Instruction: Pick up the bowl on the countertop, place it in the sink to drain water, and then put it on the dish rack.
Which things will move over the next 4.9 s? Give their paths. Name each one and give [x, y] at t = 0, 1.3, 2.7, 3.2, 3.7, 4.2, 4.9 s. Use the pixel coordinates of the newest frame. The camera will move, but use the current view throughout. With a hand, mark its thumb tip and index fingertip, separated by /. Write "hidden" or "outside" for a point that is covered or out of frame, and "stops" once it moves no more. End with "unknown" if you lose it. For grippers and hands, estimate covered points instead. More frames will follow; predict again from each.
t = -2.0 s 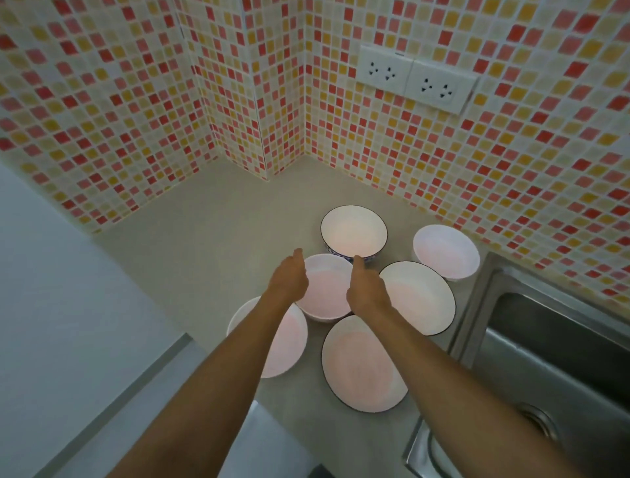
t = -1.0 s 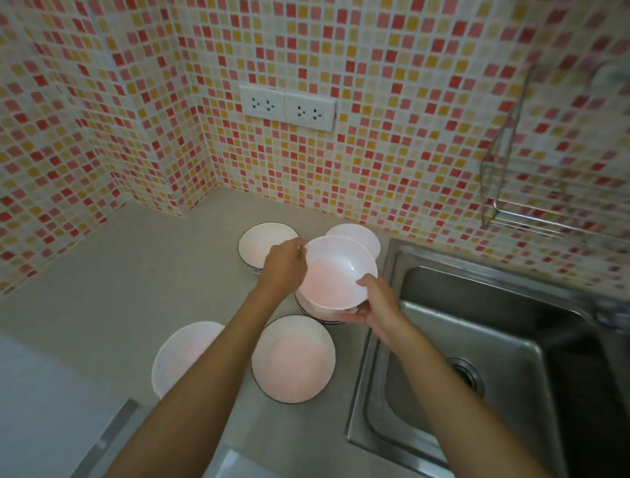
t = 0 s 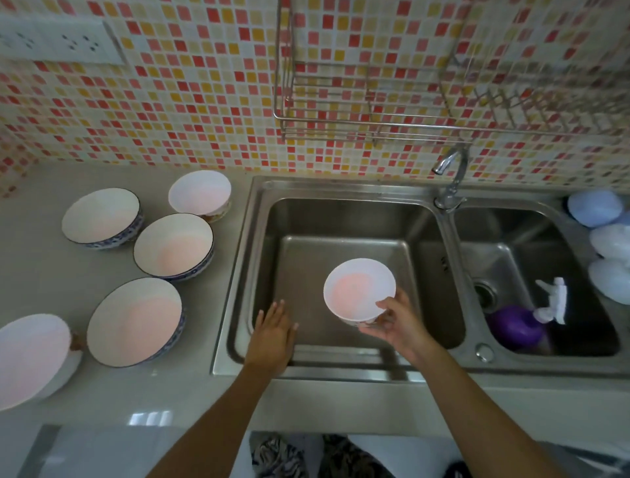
white bowl with green cartoon print: [359, 291] [356, 301] [442, 111] [427, 72] [409, 85] [418, 87] [420, 89]
left hand: [300, 321]/[287, 303] [297, 321]/[280, 301] [354, 97]/[345, 49] [352, 107]/[335, 67] [352, 108]/[335, 67] [351, 110]/[335, 71] [300, 126]/[284, 92]
right hand: [374, 307]/[379, 286] [362, 333]/[371, 288] [502, 105]/[489, 112] [466, 46]/[477, 54] [423, 120]/[414, 65] [418, 104]/[417, 99] [359, 120]/[363, 94]

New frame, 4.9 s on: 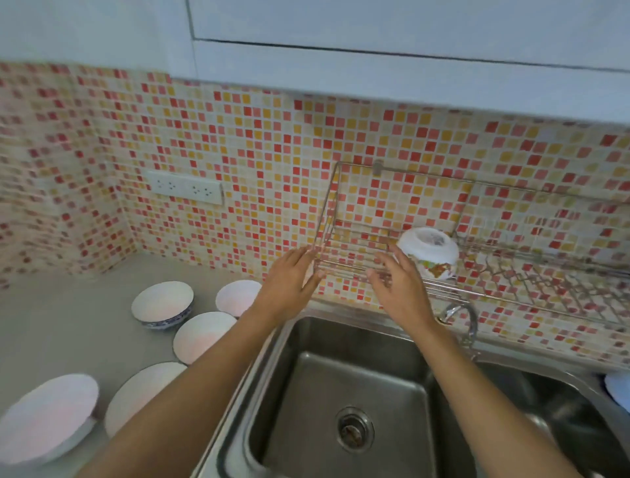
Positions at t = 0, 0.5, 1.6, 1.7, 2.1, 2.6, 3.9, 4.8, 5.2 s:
white bowl with bear print: [47, 419] [47, 419] [73, 380] [85, 365] [190, 344] [313, 378] [372, 437] [369, 423] [395, 378]
left hand: [323, 270]/[317, 245] [98, 334]/[88, 318] [5, 375]/[22, 366] [20, 361]/[37, 350] [148, 325]/[164, 321] [277, 352]/[286, 349] [296, 463]/[286, 440] [293, 458]/[286, 430] [317, 376]/[306, 343]
right hand: [368, 271]/[374, 253] [150, 347]/[161, 309] [102, 358]/[103, 357] [110, 343]/[110, 352] [212, 324]/[208, 325] [342, 368]/[339, 368] [370, 443]/[391, 416] [368, 471]/[365, 415] [418, 381]/[428, 374]

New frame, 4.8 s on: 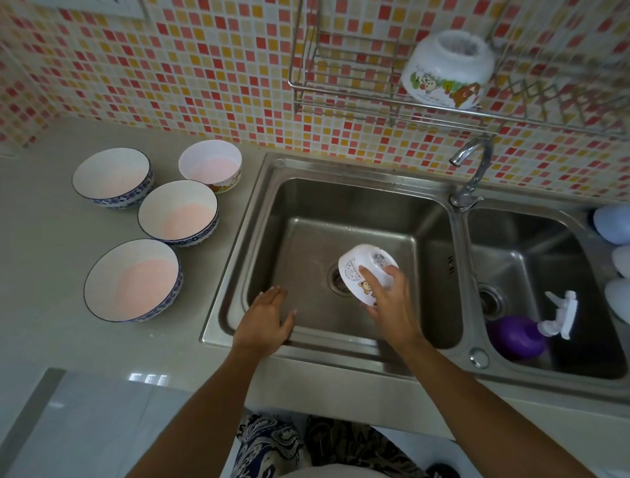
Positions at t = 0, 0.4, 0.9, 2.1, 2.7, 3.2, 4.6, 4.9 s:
white bowl with bear print: [366, 273] [397, 231] [428, 130] [346, 50] [349, 55] [361, 55] [356, 58] [356, 58]
left hand: [295, 308]/[284, 286] [313, 236]/[296, 202] [329, 99]/[322, 53] [331, 106]/[318, 53] [331, 108]/[319, 55] [369, 63]/[345, 22] [168, 120]/[151, 98] [179, 141]/[164, 128]
right hand: [366, 310]/[364, 267] [425, 230]/[433, 223] [475, 120]/[462, 120] [354, 93]/[347, 27] [368, 60]/[360, 10] [432, 76]/[473, 43] [192, 130]/[202, 91] [215, 162]/[236, 140]

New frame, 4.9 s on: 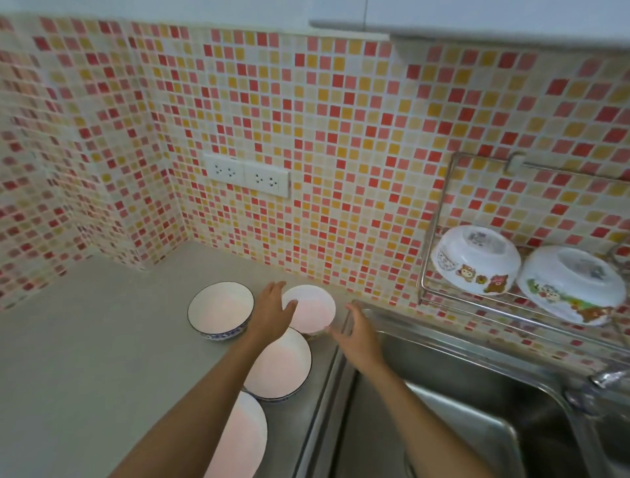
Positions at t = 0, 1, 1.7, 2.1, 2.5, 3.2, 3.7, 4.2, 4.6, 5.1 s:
white bowl with cartoon print: [309, 309] [319, 303] [372, 345] [458, 422] outside outside outside outside [528, 460] [597, 372]
left hand: [295, 299]/[283, 282] [292, 306]/[291, 289] [337, 335]/[345, 320] [393, 434]/[398, 414] outside outside outside outside/[375, 473] [436, 390]/[435, 346] [461, 323]/[456, 280]
right hand: [324, 325]/[343, 303] [329, 319]/[334, 304] [385, 371]/[391, 342] [476, 462]/[483, 426] outside outside outside outside/[504, 477] outside/[577, 457] outside/[611, 368]

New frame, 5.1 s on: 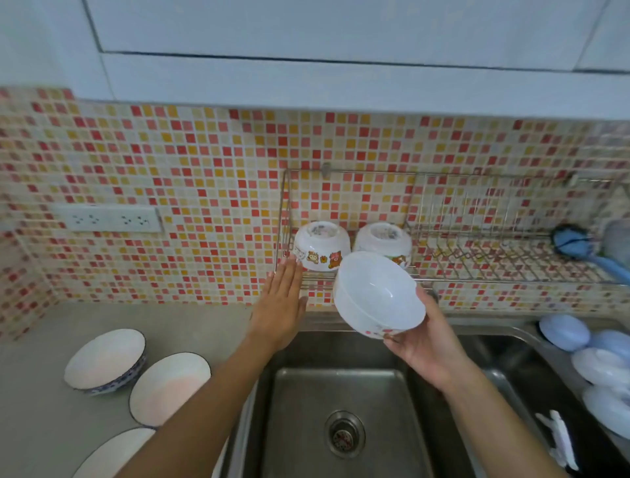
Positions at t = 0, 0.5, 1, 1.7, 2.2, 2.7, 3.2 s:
white bowl with cartoon print: [378, 295] [361, 217] [320, 236] [324, 240] [323, 237] [325, 238] [319, 243]
left hand: [306, 293]/[297, 262] [308, 293]/[297, 259] [307, 294]/[296, 259] [317, 271]/[302, 246] [322, 250]/[316, 228] [322, 247]/[310, 221] [271, 299]/[256, 273]
right hand: [410, 290]/[388, 290] [354, 231]/[383, 192] [334, 258]/[318, 221] [340, 244]/[344, 224] [344, 247]/[341, 232] [344, 249]/[343, 228] [336, 247]/[334, 230]

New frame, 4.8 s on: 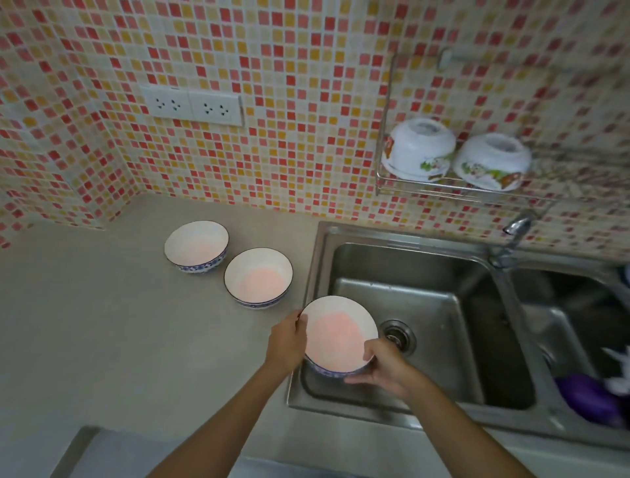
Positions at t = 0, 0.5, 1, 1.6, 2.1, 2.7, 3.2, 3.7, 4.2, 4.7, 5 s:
blue patterned ceramic bowl: [338, 336] [420, 329] [447, 338] [445, 334] [438, 329] [475, 315] [576, 219] [605, 128] [578, 122] [496, 147] [493, 151]
left hand: [302, 313]/[307, 314] [382, 314]/[373, 307] [388, 366]/[363, 341] [382, 365]/[356, 339] [382, 366]/[356, 338] [396, 314]/[378, 280] [468, 196]/[457, 161] [485, 177]/[470, 144] [480, 178]/[470, 142] stops
right hand: [362, 359]/[352, 339] [445, 355]/[434, 331] [464, 361]/[465, 329] [453, 357]/[471, 313] [460, 356]/[450, 310] [495, 346]/[485, 321] [617, 239]/[579, 228] [626, 141]/outside [556, 139]/[612, 92] [497, 177]/[495, 132] [497, 185]/[484, 145]

